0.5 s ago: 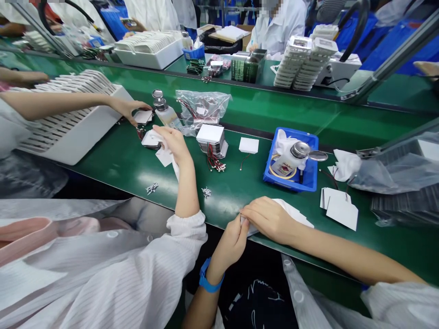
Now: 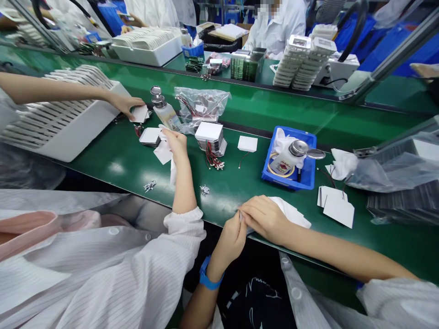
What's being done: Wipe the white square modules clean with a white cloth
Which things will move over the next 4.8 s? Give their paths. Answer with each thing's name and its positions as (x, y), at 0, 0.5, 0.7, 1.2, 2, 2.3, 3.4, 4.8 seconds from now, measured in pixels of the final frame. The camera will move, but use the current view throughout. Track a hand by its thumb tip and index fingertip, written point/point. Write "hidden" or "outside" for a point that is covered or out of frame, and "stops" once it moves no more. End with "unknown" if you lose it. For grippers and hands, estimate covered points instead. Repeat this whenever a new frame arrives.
left hand: (172, 126)/(186, 122) (233, 183)/(234, 177) (252, 213)/(252, 205) (244, 215)/(252, 220) (245, 216)/(251, 217) (244, 216)/(250, 221) (244, 224)/(252, 219) (248, 227)/(255, 215)
right hand: (243, 215)/(238, 213) (245, 213)/(238, 212) (243, 214)/(238, 213) (244, 213)/(236, 211) (243, 212)/(235, 212) (244, 214)/(235, 213) (245, 225)/(240, 228) (252, 226)/(248, 233)

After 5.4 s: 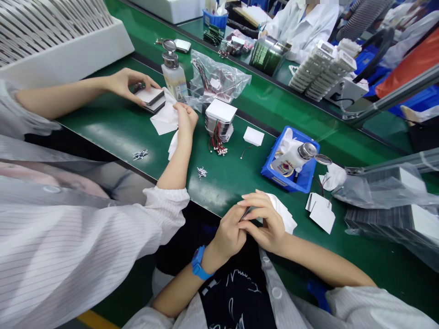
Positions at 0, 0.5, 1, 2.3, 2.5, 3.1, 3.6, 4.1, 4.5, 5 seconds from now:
white square module: (246, 214) (247, 217) (249, 220) (244, 218) (244, 218) (245, 217) (241, 211) (231, 208) (221, 208) (220, 232)
left hand: (245, 219)/(254, 204) (245, 220)/(255, 205) (246, 222)/(258, 208) (242, 221)/(252, 204) (242, 220)/(252, 203) (243, 220)/(253, 203) (238, 214)/(247, 201) (222, 203)/(232, 202) (212, 201)/(224, 198) (209, 221)/(223, 220)
right hand: (240, 223)/(246, 220) (246, 223)/(245, 224) (254, 218)/(250, 227) (245, 223)/(244, 223) (245, 224)/(244, 224) (249, 221)/(245, 222) (255, 201)/(254, 204) (257, 187)/(256, 191) (263, 179)/(262, 185) (229, 184)/(230, 182)

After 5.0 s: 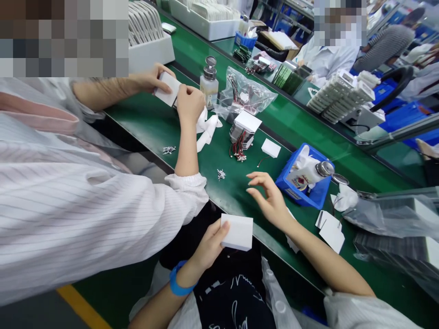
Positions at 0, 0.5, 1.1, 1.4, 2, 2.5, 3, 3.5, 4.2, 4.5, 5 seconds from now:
white square module: (237, 232) (227, 240) (228, 238) (228, 239) (227, 239) (232, 240) (243, 236) (246, 231) stops
white cloth: (292, 238) (292, 238) (292, 238) (292, 238) (292, 238) (292, 238) (290, 227) (274, 225) (263, 228) (264, 230) (265, 233)
left hand: (229, 220)/(238, 222) (219, 229)/(232, 232) (219, 228)/(232, 231) (220, 227)/(233, 230) (219, 227)/(232, 230) (229, 229)/(236, 233) (244, 230)/(245, 224) (247, 223)/(238, 203) (245, 221)/(235, 200) stops
right hand: (251, 188)/(252, 187) (219, 176)/(221, 175) (223, 174)/(225, 173) (224, 176)/(226, 175) (233, 187)/(233, 188) (276, 213)/(273, 219) (287, 207)/(282, 206) (265, 210)/(264, 213) (243, 206)/(242, 211) stops

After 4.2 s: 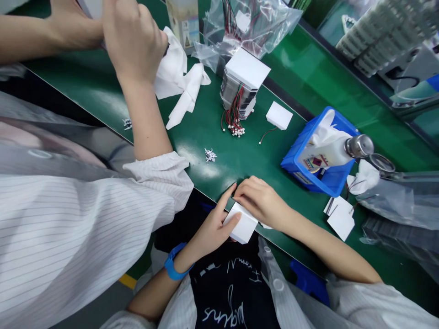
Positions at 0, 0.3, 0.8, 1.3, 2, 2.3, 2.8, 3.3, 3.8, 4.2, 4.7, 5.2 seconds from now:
white cloth: (262, 222) (263, 224) (265, 227) (263, 224) (264, 222) (265, 223) (265, 228) (266, 230) (267, 232) (274, 227) (278, 237) (277, 236)
right hand: (237, 197)/(237, 202) (237, 200)/(238, 204) (236, 201)/(238, 204) (237, 199)/(239, 204) (242, 200)/(241, 201) (243, 199)/(243, 204) (239, 202)/(239, 205) (240, 201)/(238, 203) (238, 201)/(238, 204) (263, 201)/(260, 206) (260, 209)/(257, 212) (261, 208)/(259, 212)

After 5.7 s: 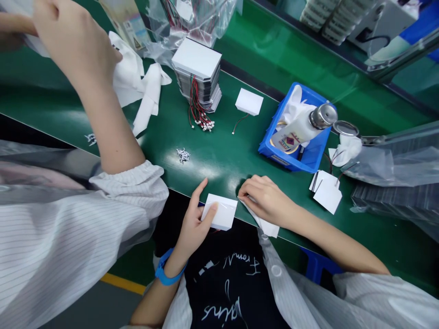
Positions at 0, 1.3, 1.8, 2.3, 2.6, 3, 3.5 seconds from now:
white square module: (219, 212) (241, 118) (258, 93) (258, 94) (252, 100) stops
white cloth: (264, 222) (250, 207) stops
left hand: (217, 203)/(204, 181) (246, 117)/(240, 86) (254, 104)/(258, 88) (263, 99)/(261, 79) (252, 104)/(269, 86) (270, 103)/(248, 75) (257, 107)/(259, 72)

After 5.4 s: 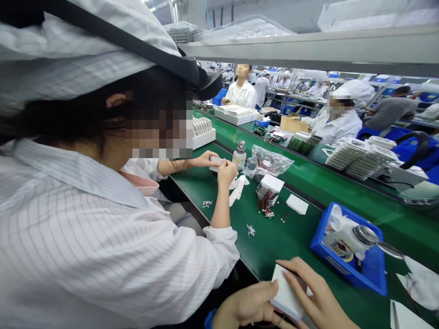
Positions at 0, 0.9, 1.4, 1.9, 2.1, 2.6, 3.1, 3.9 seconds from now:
white square module: (288, 292) (282, 285) (290, 288) (298, 297) (299, 301) (297, 298) (285, 267) (281, 258)
left hand: (283, 288)/(309, 294) (291, 277)/(292, 286) (295, 281)/(297, 299) (301, 288)/(306, 312) (294, 287)/(305, 310) (278, 280)/(301, 309) (286, 264)/(294, 283) (278, 251)/(289, 251)
right hand: (291, 278)/(278, 266) (285, 269)/(276, 257) (295, 270)/(288, 264) (298, 271)/(293, 268) (296, 270)/(288, 266) (292, 267)/(287, 265) (290, 261)/(282, 261) (295, 290)/(282, 266)

